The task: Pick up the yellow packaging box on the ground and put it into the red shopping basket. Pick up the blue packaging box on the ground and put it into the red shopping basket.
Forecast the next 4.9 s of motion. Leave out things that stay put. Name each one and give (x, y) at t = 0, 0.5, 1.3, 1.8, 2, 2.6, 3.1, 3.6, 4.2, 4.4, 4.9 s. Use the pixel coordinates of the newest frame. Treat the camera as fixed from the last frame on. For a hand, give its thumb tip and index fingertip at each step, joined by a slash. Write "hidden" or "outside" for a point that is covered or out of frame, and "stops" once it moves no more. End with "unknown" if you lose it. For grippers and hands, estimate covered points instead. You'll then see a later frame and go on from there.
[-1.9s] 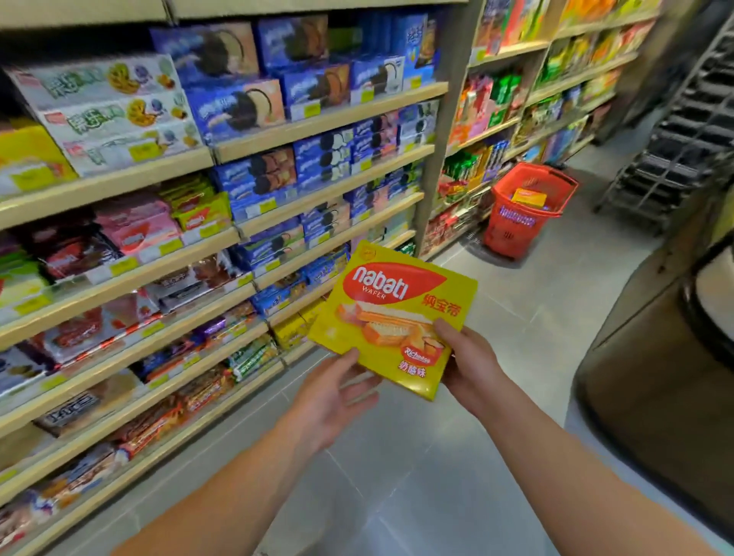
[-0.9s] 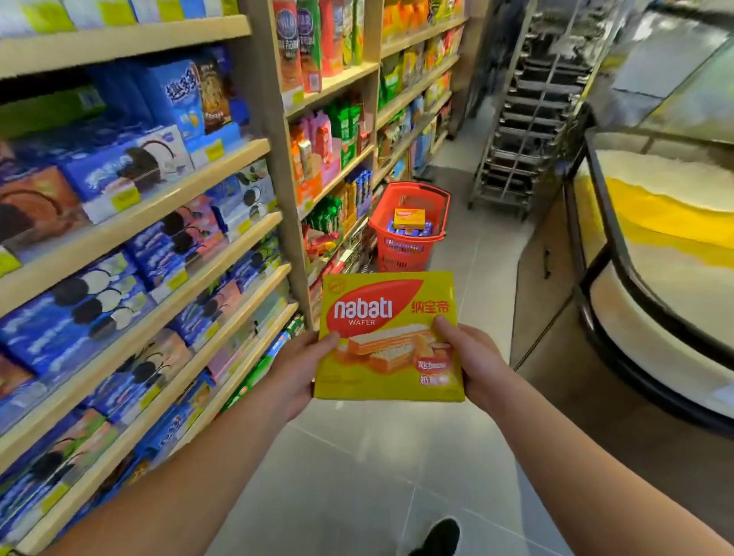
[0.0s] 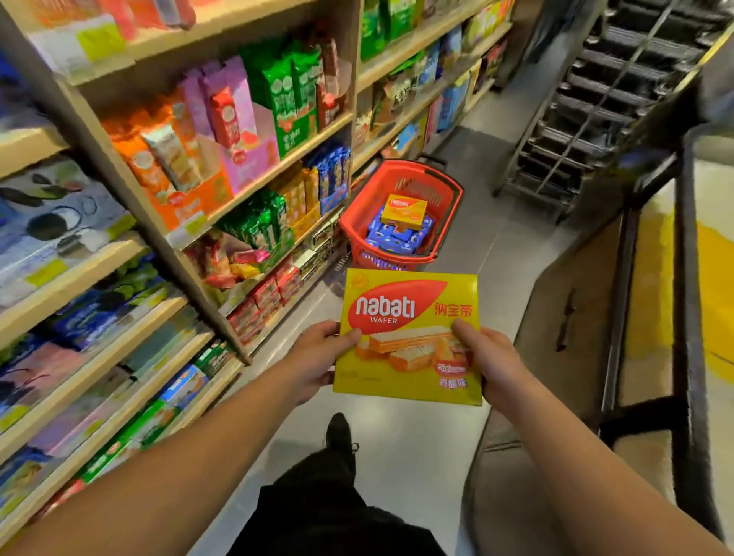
yellow Nabati wafer box: (409, 336) (467, 234) (439, 178) (422, 195) (412, 211) (388, 237) (395, 242) (395, 242) (395, 242) hidden hidden
left hand: (363, 328)/(362, 330) (431, 232)/(428, 237) (430, 189)/(425, 192) (419, 202)/(413, 210) (411, 222)/(406, 225) (396, 238)/(388, 242) (420, 194)/(411, 203) (448, 188)/(424, 200) (531, 300)/(533, 337) (580, 364)/(598, 417) outside
right hand: (453, 322)/(443, 329) (499, 227)/(492, 238) (452, 170)/(452, 170) (431, 185)/(426, 184) (421, 201)/(415, 197) (404, 226)/(397, 223) (438, 189)/(422, 187) (452, 182)/(423, 182) (494, 286)/(471, 308) (528, 348)/(513, 386) outside

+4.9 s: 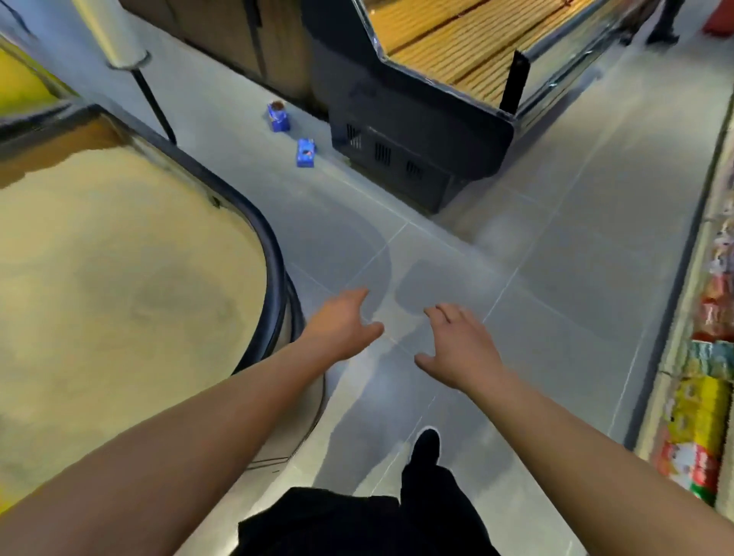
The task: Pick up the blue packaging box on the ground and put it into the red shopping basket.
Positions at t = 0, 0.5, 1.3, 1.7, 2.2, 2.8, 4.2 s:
blue and pink Oreo box: hidden (197, 189) (197, 189) (197, 189) (197, 189) (197, 189) (137, 76)
left hand: (383, 321)/(366, 285) (348, 189)/(316, 176) (266, 83)/(242, 83) (223, 57)/(200, 63) (161, 54)/(141, 64) (173, 116)/(156, 126) (150, 78)/(119, 83)
right hand: (414, 349)/(427, 305) (385, 203)/(379, 175) (301, 82)/(289, 67) (251, 56)/(235, 47) (184, 50)/(168, 49) (185, 105)/(169, 110) (151, 68)/(125, 72)

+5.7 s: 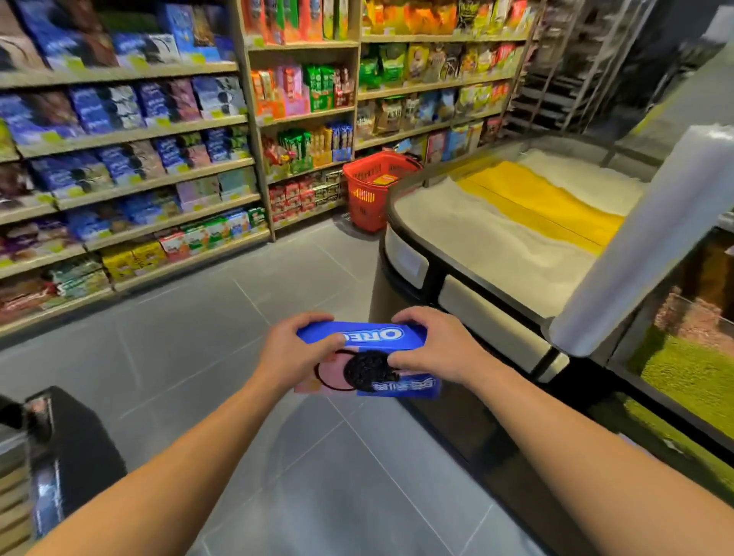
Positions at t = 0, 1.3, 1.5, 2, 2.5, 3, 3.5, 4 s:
blue and pink Oreo box: (367, 360) (297, 151) (305, 146) (345, 133) (375, 126) (384, 134) (380, 171) (382, 185)
left hand: (346, 340)/(337, 322) (281, 131)/(280, 135) (291, 127)/(291, 130) (335, 118)/(333, 122) (365, 119)/(363, 122) (375, 130)/(371, 132) (372, 166)/(369, 170) (376, 179)/(373, 185)
right hand: (390, 361)/(392, 322) (312, 136)/(325, 140) (320, 132)/(331, 137) (357, 122)/(364, 126) (383, 115)/(389, 120) (389, 128)/(393, 130) (381, 164)/(384, 169) (381, 177)/(386, 184)

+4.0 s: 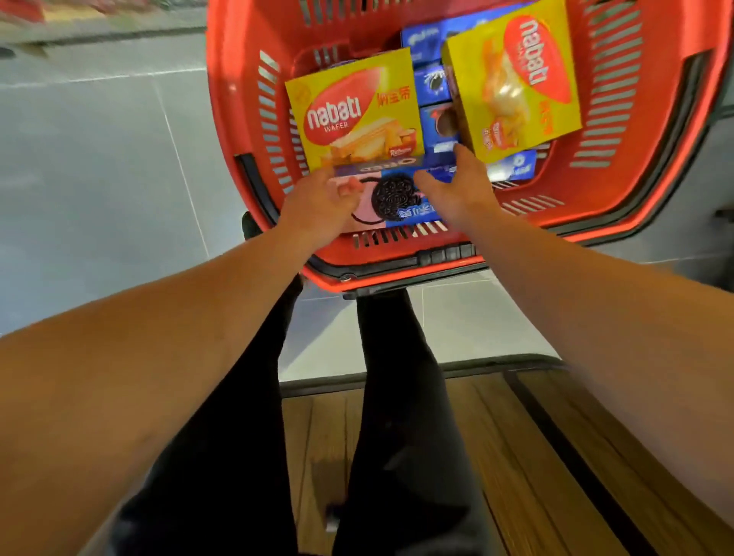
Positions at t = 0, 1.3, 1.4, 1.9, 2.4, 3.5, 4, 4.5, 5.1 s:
left hand: (361, 184)/(345, 176) outside outside outside outside outside outside outside outside
right hand: (407, 166)/(444, 155) outside outside outside outside outside outside outside outside

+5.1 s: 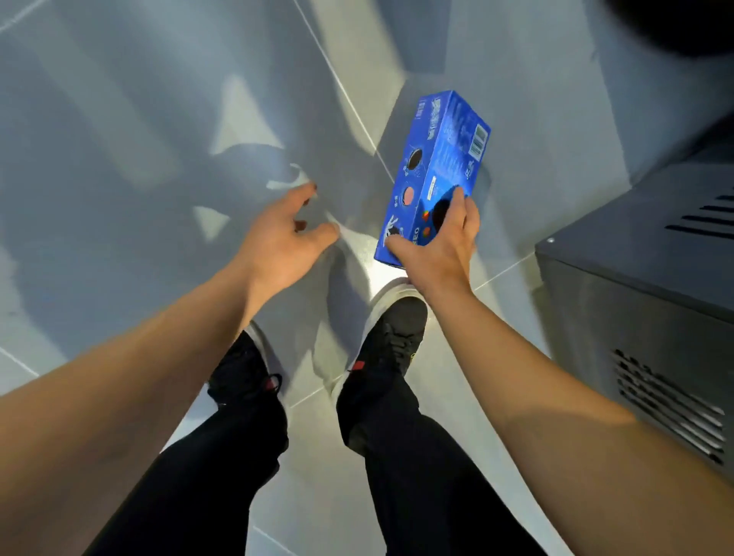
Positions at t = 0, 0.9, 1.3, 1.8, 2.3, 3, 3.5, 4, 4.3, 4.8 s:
blue and pink Oreo box: (434, 180) hidden hidden hidden hidden outside outside outside outside outside

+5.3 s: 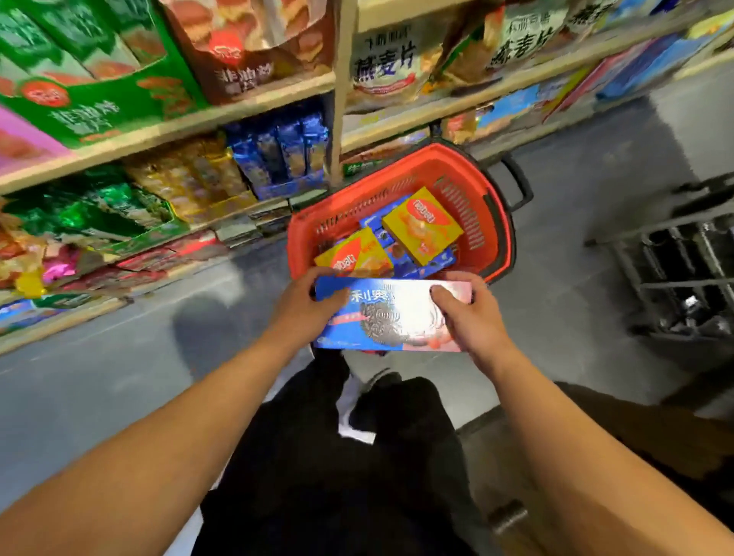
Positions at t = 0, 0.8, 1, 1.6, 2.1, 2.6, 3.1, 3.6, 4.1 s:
blue and pink Oreo box: (392, 314) (370, 263) (366, 266) (368, 263) (368, 263) (368, 263) hidden hidden hidden
left hand: (352, 292)/(341, 275) (344, 267)/(333, 265) (345, 268)/(330, 266) (368, 281)/(344, 275) (304, 471)/(251, 475) outside outside outside outside
right hand: (431, 293)/(443, 282) (382, 243)/(390, 233) (378, 246)/(387, 235) (398, 276)/(386, 238) (342, 428)/(295, 375) outside outside outside outside

